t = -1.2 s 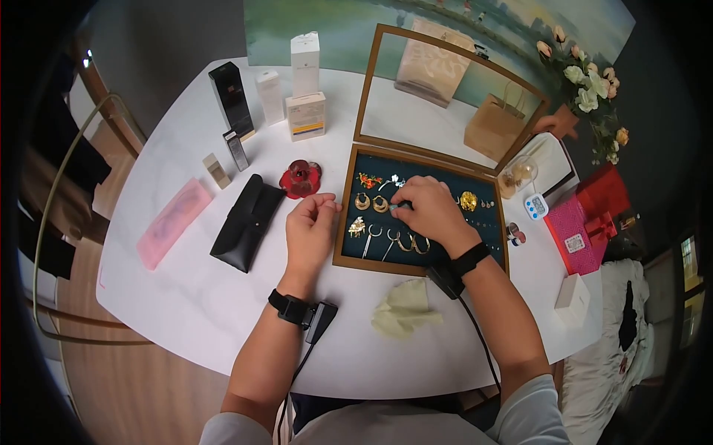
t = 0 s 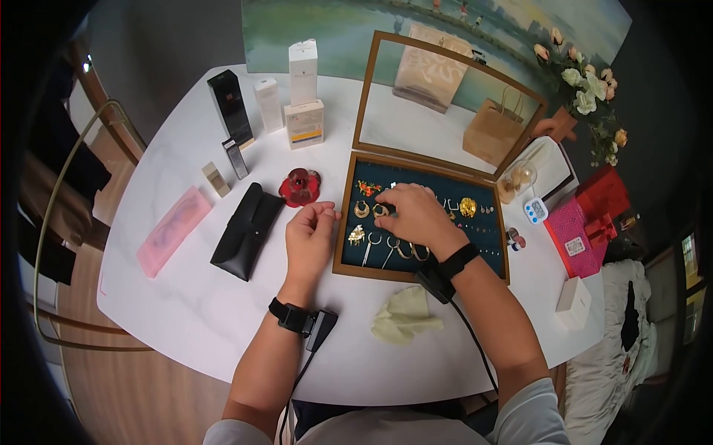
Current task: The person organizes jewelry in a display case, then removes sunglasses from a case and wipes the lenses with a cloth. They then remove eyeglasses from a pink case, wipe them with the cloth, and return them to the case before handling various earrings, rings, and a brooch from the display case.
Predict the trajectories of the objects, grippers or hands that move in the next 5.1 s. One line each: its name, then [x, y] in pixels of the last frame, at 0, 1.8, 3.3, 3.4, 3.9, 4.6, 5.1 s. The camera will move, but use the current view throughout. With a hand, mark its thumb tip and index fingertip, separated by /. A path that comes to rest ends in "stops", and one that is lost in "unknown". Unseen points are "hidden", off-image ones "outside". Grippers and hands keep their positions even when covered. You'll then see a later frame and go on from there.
right hand: [381, 220]/[381, 203] [385, 221]/[387, 207] [400, 223]/[398, 213] [401, 225]/[399, 215] [399, 224]/[400, 214] [401, 227]/[405, 220] [405, 218]/[404, 210]

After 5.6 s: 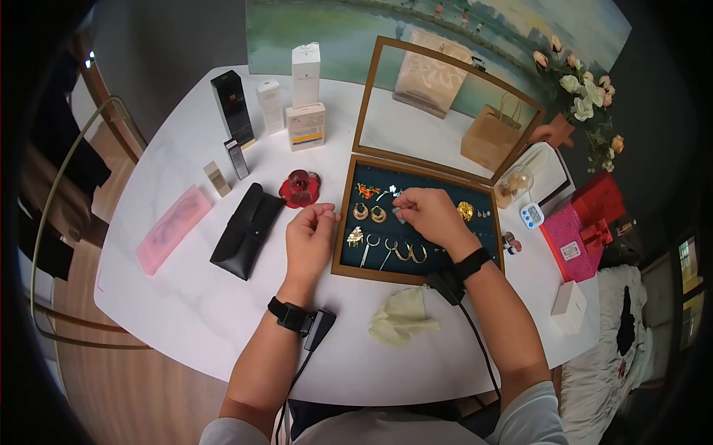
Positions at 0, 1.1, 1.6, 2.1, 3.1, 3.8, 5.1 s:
left hand: [329, 211]/[334, 209] [331, 212]/[334, 208] [331, 212]/[334, 208] [332, 212]/[335, 209] [334, 214]/[333, 209] [334, 221]/[333, 214] [327, 227]/[322, 219]
right hand: [401, 213]/[398, 205] [418, 217]/[416, 210] [417, 223]/[416, 216] [420, 220]/[420, 216] [515, 245]/[512, 247] [509, 258]/[504, 254] [501, 262]/[499, 255]

